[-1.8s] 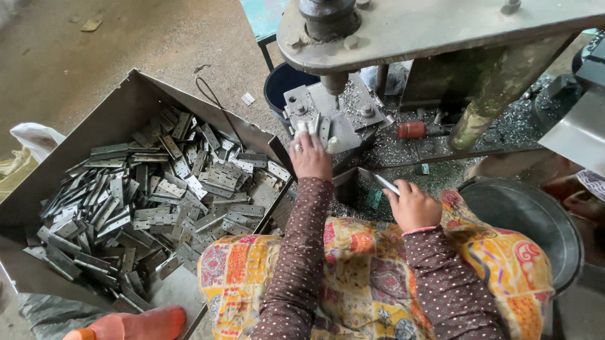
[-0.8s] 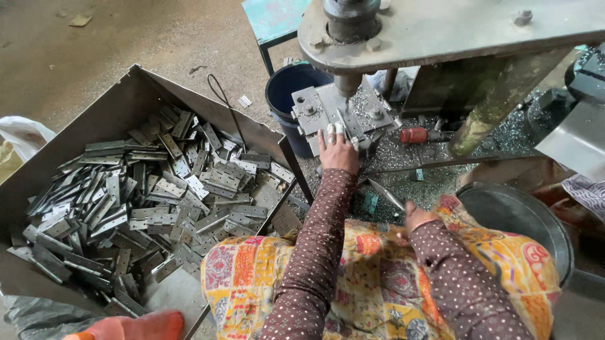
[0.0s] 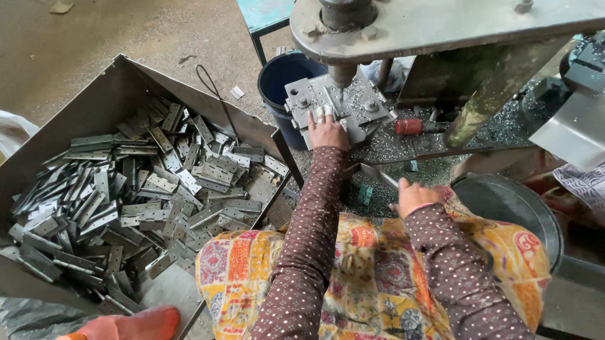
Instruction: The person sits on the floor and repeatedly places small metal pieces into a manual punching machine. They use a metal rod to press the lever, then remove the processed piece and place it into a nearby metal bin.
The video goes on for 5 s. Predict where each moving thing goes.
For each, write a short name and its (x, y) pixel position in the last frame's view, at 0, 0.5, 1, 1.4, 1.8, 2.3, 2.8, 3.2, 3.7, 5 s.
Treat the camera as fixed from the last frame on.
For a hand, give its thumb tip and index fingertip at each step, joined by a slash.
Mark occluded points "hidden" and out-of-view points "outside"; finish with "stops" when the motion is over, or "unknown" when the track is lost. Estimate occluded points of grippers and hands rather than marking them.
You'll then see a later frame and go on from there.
steel hinge: hidden hidden hidden hidden hidden hidden hidden hidden (250, 203) (338, 120)
left hand: (340, 131)/(335, 130) (337, 127)/(333, 123) (340, 125)/(336, 125) (226, 187)/(216, 176) (201, 200)/(200, 192) (233, 205)/(239, 186) (239, 209)/(252, 191) (243, 201)/(249, 194) (245, 199)/(251, 194) (345, 138)/(340, 133)
right hand: (397, 213)/(411, 193) (394, 212)/(408, 188) (398, 217)/(409, 193) (405, 188)/(412, 187) (407, 187)/(412, 186) (403, 186)/(410, 184) (399, 184)/(407, 184) (399, 183)/(406, 184) (398, 180)/(406, 181) (392, 189)/(404, 182)

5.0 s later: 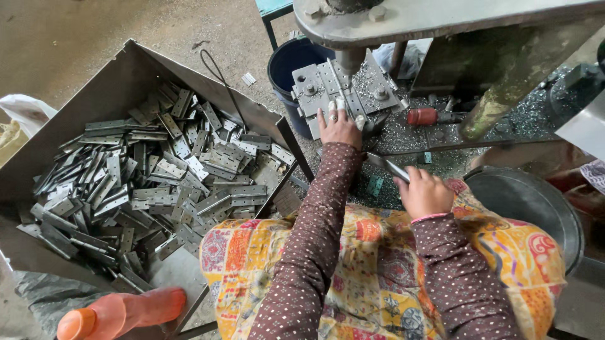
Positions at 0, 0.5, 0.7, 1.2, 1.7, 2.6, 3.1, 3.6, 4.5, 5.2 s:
bent metal lever handle: (381, 162) (380, 176) (381, 164) (383, 167) (381, 174) (380, 161) (381, 161) (379, 161) (379, 174) (384, 172)
steel hinge: (334, 76) (332, 77) (330, 70) (328, 65) hidden hidden hidden hidden hidden hidden
steel hinge: (346, 107) (346, 108) (341, 99) (340, 92) (339, 88) (348, 109) (350, 108) (324, 111) (344, 105) (344, 99)
left hand: (352, 125)/(348, 121) (352, 132)/(349, 130) (352, 128)/(349, 130) (348, 119)/(344, 120) (347, 120)/(344, 122) (363, 144)/(355, 143) (341, 112)/(339, 107) (321, 125)/(306, 111) (347, 128)/(346, 121) (349, 125)/(348, 126)
right hand: (397, 180)/(410, 173) (399, 219)/(415, 196) (404, 204)/(417, 186) (402, 206)/(418, 183) (399, 219)/(414, 191) (395, 174)/(408, 169) (396, 172)/(406, 171) (394, 171)/(404, 169) (402, 222)/(411, 198) (404, 205)/(417, 188)

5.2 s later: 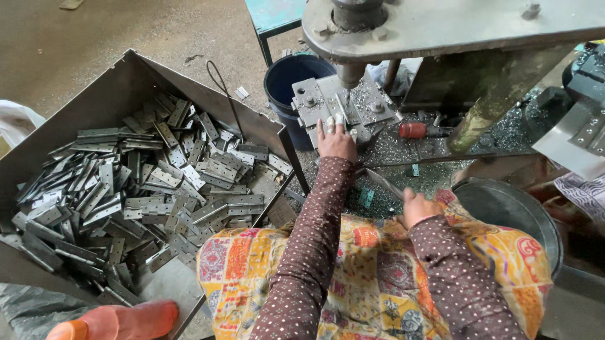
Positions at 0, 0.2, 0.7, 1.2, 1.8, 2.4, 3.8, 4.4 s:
steel hinge: (341, 110) (337, 102) (334, 95) (329, 86) (335, 90) (335, 90) (331, 80) (326, 71)
steel hinge: hidden hidden hidden hidden hidden (241, 174) (343, 110) (337, 98)
left hand: (347, 134)/(345, 135) (345, 130)/(342, 134) (343, 124)/(339, 127) (335, 131)/(335, 118) (252, 191)/(258, 185) (242, 180)/(237, 162) (349, 133)/(344, 134) (347, 131)/(342, 133)
right hand: (399, 211)/(410, 195) (397, 214)/(411, 192) (395, 216)/(410, 189) (395, 217)/(406, 197) (397, 183)/(407, 183) (394, 180)/(403, 178) (401, 210)/(406, 198) (394, 217)/(401, 192)

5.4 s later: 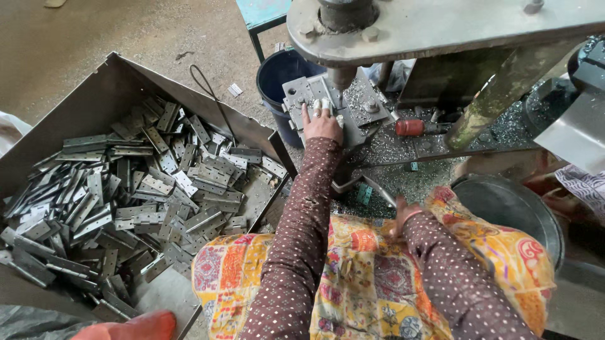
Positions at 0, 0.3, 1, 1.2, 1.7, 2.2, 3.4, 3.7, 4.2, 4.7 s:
bent metal lever handle: (373, 186) (373, 179) (375, 171) (374, 172) (375, 172) (374, 183) (375, 181) (377, 175) (384, 178) (376, 172)
steel hinge: (325, 93) (323, 88) (345, 143) (326, 102) (328, 125) (338, 115) (330, 97) (332, 96) (331, 83) (324, 91)
left hand: (335, 121)/(333, 124) (334, 116)/(330, 118) (337, 145)/(336, 135) (337, 113)/(333, 110) (341, 150)/(329, 129) (343, 136)/(339, 136) (338, 126)/(336, 126) (340, 127)/(338, 125) (347, 127)/(343, 114) (201, 219)/(198, 200)
right hand: (394, 226)/(402, 197) (392, 219)/(404, 197) (389, 180)/(401, 170) (387, 181)/(401, 173) (386, 182)/(399, 174) (394, 214)/(407, 202) (396, 221)/(406, 191) (399, 213)/(410, 186) (398, 221)/(411, 190) (397, 191)/(410, 188)

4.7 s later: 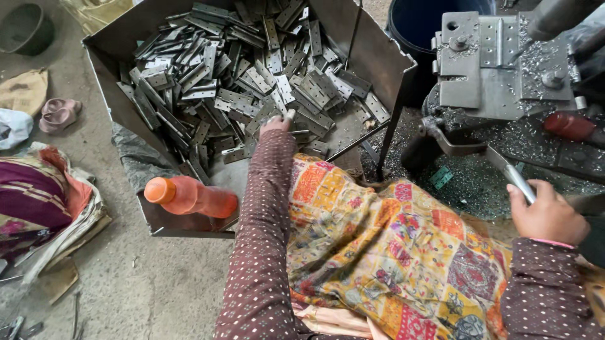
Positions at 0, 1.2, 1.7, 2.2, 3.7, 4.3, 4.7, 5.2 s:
bent metal lever handle: (500, 162) (499, 166) (483, 176) (493, 172) (485, 172) (511, 158) (504, 161) (500, 162)
steel hinge: (271, 113) (499, 93) (495, 82) (496, 79) (503, 34) (507, 116) (482, 102) (472, 84)
left hand: (288, 133)/(291, 114) (493, 127)/(485, 105) (495, 104)/(482, 97) (489, 110)/(477, 111) (484, 85)/(477, 88) (482, 132)/(491, 115) (469, 101)/(471, 91) (463, 109)/(467, 85)
right hand: (516, 193)/(533, 196) (508, 190)/(526, 186) (479, 225)/(510, 204) (494, 222)/(522, 204) (478, 230)/(506, 204) (517, 176)/(539, 175) (508, 178)/(531, 177) (506, 179)/(525, 180)

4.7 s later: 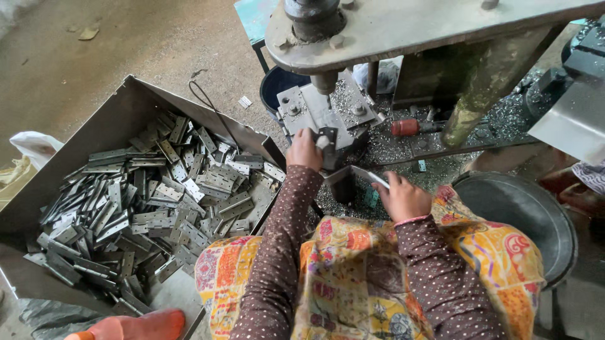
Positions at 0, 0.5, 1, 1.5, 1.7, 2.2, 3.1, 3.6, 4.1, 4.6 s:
bent metal lever handle: (366, 175) (366, 176) (367, 176) (371, 183) (373, 178) (372, 186) (377, 181) (377, 171) (372, 172) (366, 173)
steel hinge: (325, 143) (317, 132) (333, 125) (330, 119) (330, 121) (330, 120) (324, 100) (317, 98) stops
left hand: (317, 145)/(315, 138) (321, 150)/(315, 133) (340, 147)/(333, 140) (337, 141)/(335, 142) (339, 146)/(338, 148) (338, 141)/(336, 140) (336, 127)/(335, 130) (279, 156)/(276, 143) (241, 190)/(242, 184) (241, 201)/(237, 192)
right hand: (374, 185)/(389, 177) (376, 186)/(389, 181) (378, 191)/(390, 179) (392, 226)/(403, 197) (394, 214)/(407, 196) (397, 222)/(405, 195) (396, 221)/(407, 196) (399, 187)/(410, 183) (400, 188)/(407, 187) (386, 181)/(395, 183)

